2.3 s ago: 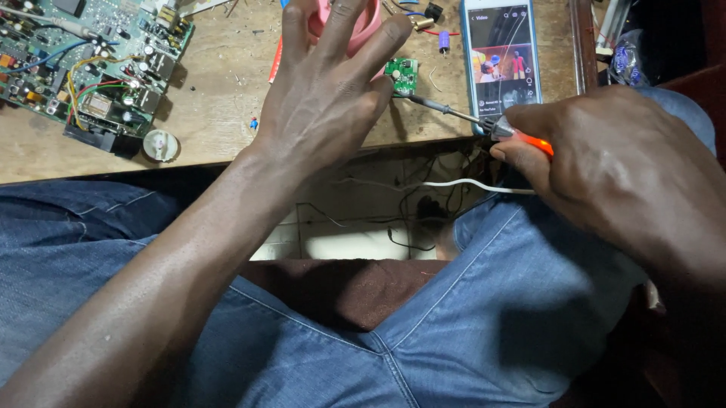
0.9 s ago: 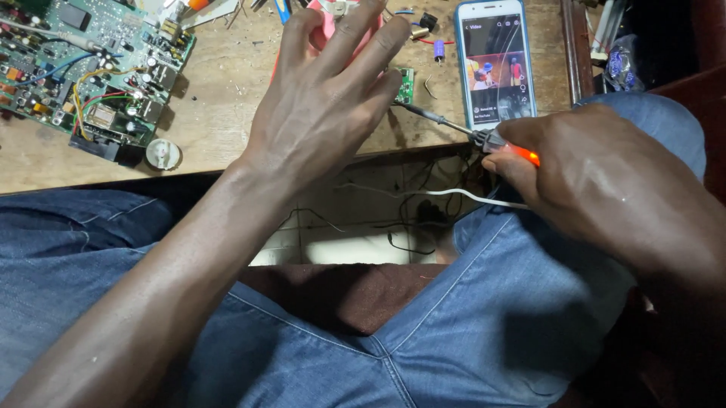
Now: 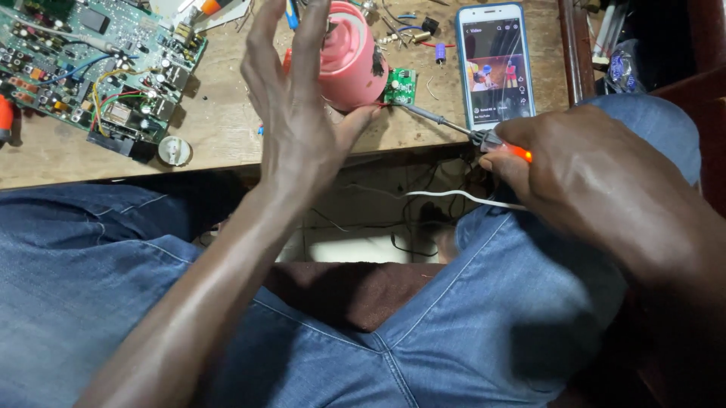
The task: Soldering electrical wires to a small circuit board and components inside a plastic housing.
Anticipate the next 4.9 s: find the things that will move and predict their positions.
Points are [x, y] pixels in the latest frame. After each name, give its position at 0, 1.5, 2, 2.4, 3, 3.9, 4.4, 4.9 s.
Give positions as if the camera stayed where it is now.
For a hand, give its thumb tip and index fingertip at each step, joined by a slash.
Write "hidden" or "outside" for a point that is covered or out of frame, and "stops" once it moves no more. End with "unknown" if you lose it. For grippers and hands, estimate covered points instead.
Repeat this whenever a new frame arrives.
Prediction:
left hand: [383, 113]/[320, 1] [375, 105]/[323, 2] [372, 107]/[323, 2] [373, 107]/[324, 1] [368, 107]/outside [370, 102]/outside [371, 98]/outside [368, 108]/outside
right hand: [489, 155]/[515, 170] [485, 151]/[527, 182] [484, 152]/[520, 177] [485, 153]/[513, 174] [485, 152]/[515, 168] [484, 151]/[520, 183] [488, 159]/[524, 184] [486, 154]/[531, 183]

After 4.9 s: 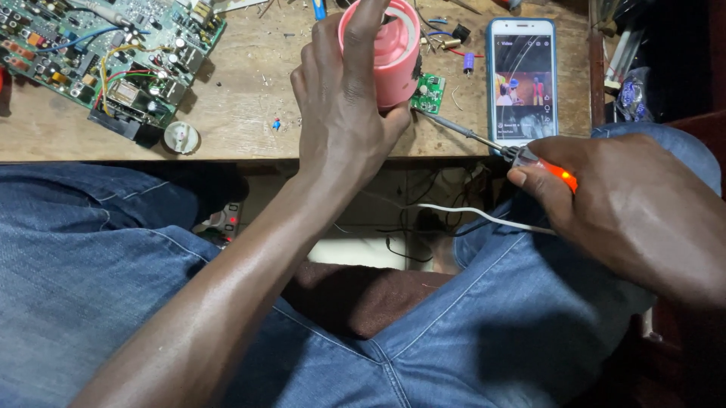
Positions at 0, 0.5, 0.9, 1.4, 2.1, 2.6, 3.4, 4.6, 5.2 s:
left hand: [394, 111]/outside [400, 105]/outside [398, 104]/outside [398, 102]/outside [401, 103]/outside [404, 98]/outside [403, 98]/outside [400, 101]/[392, 1] [405, 94]/outside
right hand: [516, 171]/[558, 205] [516, 170]/[555, 204] [515, 168]/[549, 209] [509, 171]/[549, 210] [513, 171]/[549, 212] [510, 170]/[546, 209] [516, 162]/[550, 204] [515, 169]/[538, 200] [510, 170]/[552, 217]

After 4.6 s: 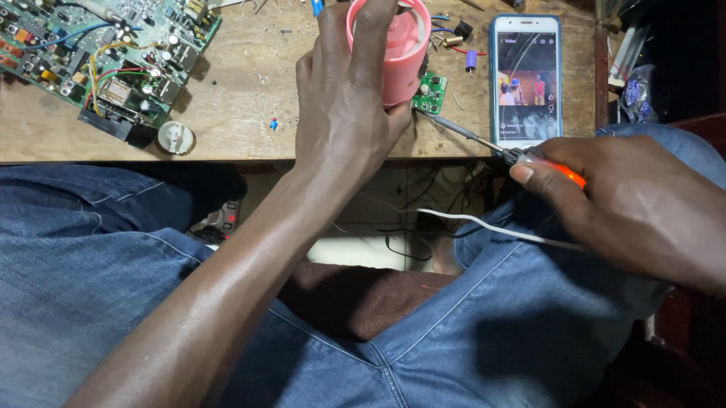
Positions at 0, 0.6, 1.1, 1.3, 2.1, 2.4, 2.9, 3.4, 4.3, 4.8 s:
orange-handled soldering iron: [517, 156] [514, 162] [518, 159] [516, 156] [523, 149] stops
right hand: [520, 169]/[543, 201] [515, 170]/[557, 218] [521, 167]/[549, 210] [519, 164]/[530, 196] [523, 165]/[571, 201] [523, 163]/[568, 195] [523, 164]/[572, 198] [526, 160]/[570, 193] [522, 160]/[557, 180] [518, 161]/[555, 186]

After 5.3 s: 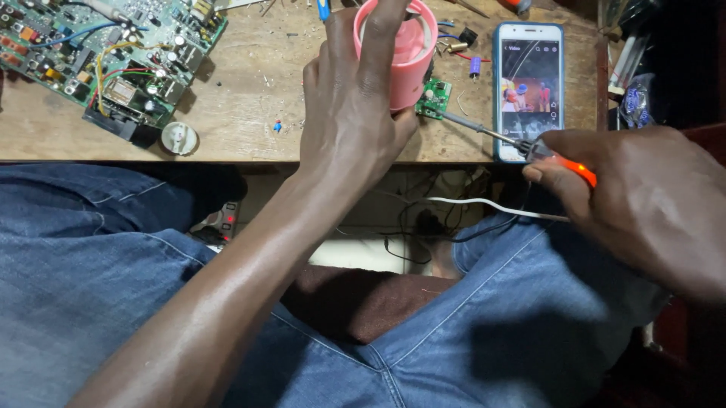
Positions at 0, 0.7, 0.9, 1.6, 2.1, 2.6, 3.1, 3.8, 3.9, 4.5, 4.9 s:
orange-handled soldering iron: [533, 148] [531, 149] [530, 149] [520, 162] [518, 163] [516, 167] [527, 167] [576, 103] [567, 84] [478, 43] [462, 64]
left hand: [407, 106]/outside [403, 103]/outside [404, 103]/outside [408, 93]/outside [411, 93]/outside [409, 91]/outside [404, 100]/outside [402, 97]/outside [405, 96]/outside [370, 88]/outside [358, 67]/outside
right hand: [533, 165]/[570, 197] [533, 165]/[556, 179] [532, 170]/[567, 189] [526, 176]/[567, 214] [522, 172]/[558, 211] [516, 176]/[561, 223] [527, 179]/[566, 225] [550, 135]/[585, 165] [530, 128]/[562, 130] [485, 96]/[497, 74] [473, 108]/[494, 86]

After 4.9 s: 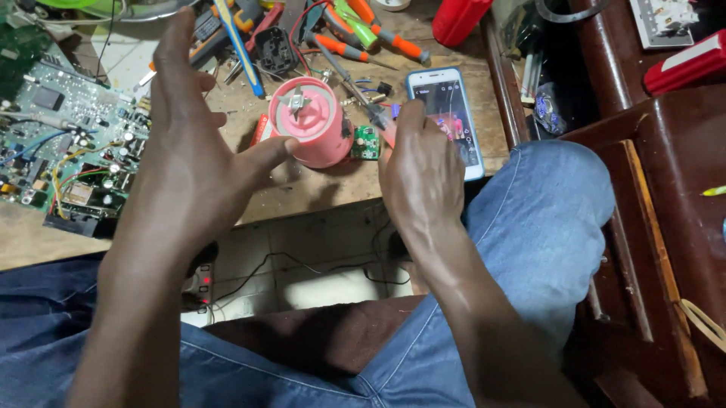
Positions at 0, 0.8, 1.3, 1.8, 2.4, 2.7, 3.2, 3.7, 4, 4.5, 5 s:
orange-handled soldering iron: [379, 118] [412, 170] [388, 190] [405, 184] [381, 199] [375, 206] [431, 189] [438, 199] [423, 199] [424, 191] [429, 176]
left hand: [283, 147]/[186, 16] [237, 143]/[113, 23] [220, 140]/[62, 29] [223, 141]/[68, 25] [215, 143]/[57, 23] [122, 114]/[41, 97] [35, 137]/[15, 147] [367, 217]/[371, 213] [365, 210]/[361, 206] [366, 211]/[364, 205] [370, 214]/[373, 208]
right hand: [397, 151]/[408, 132] [397, 195]/[421, 187] [401, 208]/[405, 199] [390, 198]/[417, 197] [409, 218]/[397, 202] [414, 222]/[393, 207] [401, 202]/[425, 193] [379, 223]/[410, 207] [371, 222]/[395, 220] [371, 214]/[401, 217] [384, 204]/[403, 193]

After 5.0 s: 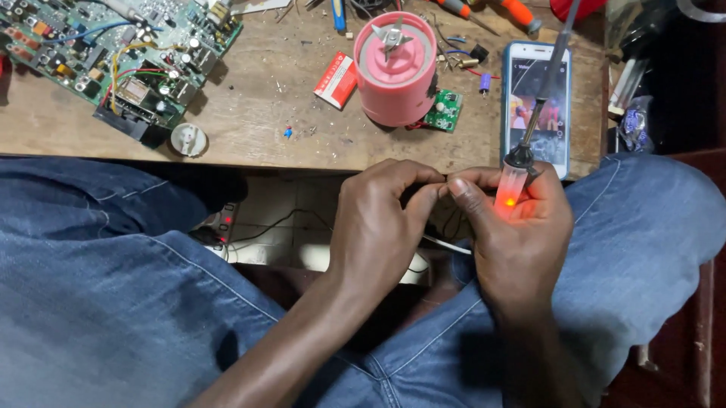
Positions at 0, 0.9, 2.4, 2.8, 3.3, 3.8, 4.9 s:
orange-handled soldering iron: [520, 160] [552, 170] [516, 202] [514, 201] [514, 199] [514, 200] [516, 192]
short piece of solder wire: [444, 177] [419, 135] stops
left hand: [438, 187]/[443, 182] [413, 145]/[403, 147] [407, 143]/[397, 150] stops
right hand: [456, 180]/[481, 173] [537, 190]/[510, 227] [524, 218]/[523, 214] [519, 214]/[535, 235] [521, 213]/[535, 236] [517, 219]/[536, 238] [521, 205]/[537, 233]

